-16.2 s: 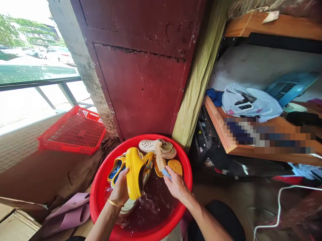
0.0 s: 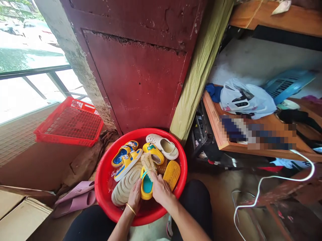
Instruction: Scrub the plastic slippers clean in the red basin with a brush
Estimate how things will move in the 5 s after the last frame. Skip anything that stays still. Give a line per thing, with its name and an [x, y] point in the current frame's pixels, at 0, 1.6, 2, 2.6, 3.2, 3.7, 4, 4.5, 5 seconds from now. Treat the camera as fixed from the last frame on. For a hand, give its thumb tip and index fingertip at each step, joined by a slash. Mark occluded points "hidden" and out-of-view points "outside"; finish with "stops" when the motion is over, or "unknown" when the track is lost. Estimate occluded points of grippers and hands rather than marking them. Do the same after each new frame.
scrub brush with blue handle: [151, 170] [152, 182] [157, 172] [156, 175] [174, 170] [177, 169] [180, 166] [151, 167] [150, 164]
yellow slipper with teal insole: [146, 183] [147, 179] [147, 184] [147, 182] [156, 187] [147, 196] stops
yellow slipper with green dinosaur: [172, 175] [172, 175] [172, 175] [172, 175] [172, 175] [169, 177] [166, 178] [142, 179] [139, 177]
left hand: [141, 184]/[141, 177] [149, 184]/[147, 180] [142, 179]/[143, 177] [141, 178]/[143, 177] [169, 192]/[168, 176] unknown
right hand: [156, 189]/[151, 175] [161, 197]/[153, 183] [161, 189]/[157, 175] [164, 191]/[158, 177] [173, 176]/[173, 167] [175, 175]/[175, 167] [178, 173]/[180, 165] [152, 172]/[152, 161] unknown

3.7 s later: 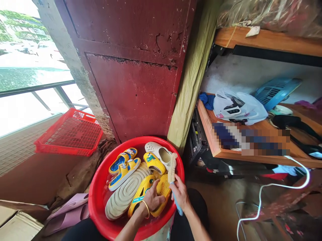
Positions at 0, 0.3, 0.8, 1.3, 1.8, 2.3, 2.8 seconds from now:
scrub brush with blue handle: [173, 177] [175, 175] [146, 176] [146, 173] [145, 171] [139, 175] hidden
yellow slipper with green dinosaur: [161, 187] [158, 187] [134, 188] [131, 186] [133, 189] [132, 190] [131, 188]
right hand: [171, 184]/[171, 176] [173, 181]/[176, 173] [147, 181]/[147, 169] unknown

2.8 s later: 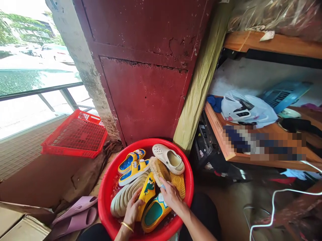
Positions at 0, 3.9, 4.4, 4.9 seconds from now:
scrub brush with blue handle: hidden [160, 215] [160, 179] [166, 186]
left hand: [141, 203]/[145, 187] [140, 192]/[143, 188] [144, 196]/[141, 188] [148, 200]/[146, 188]

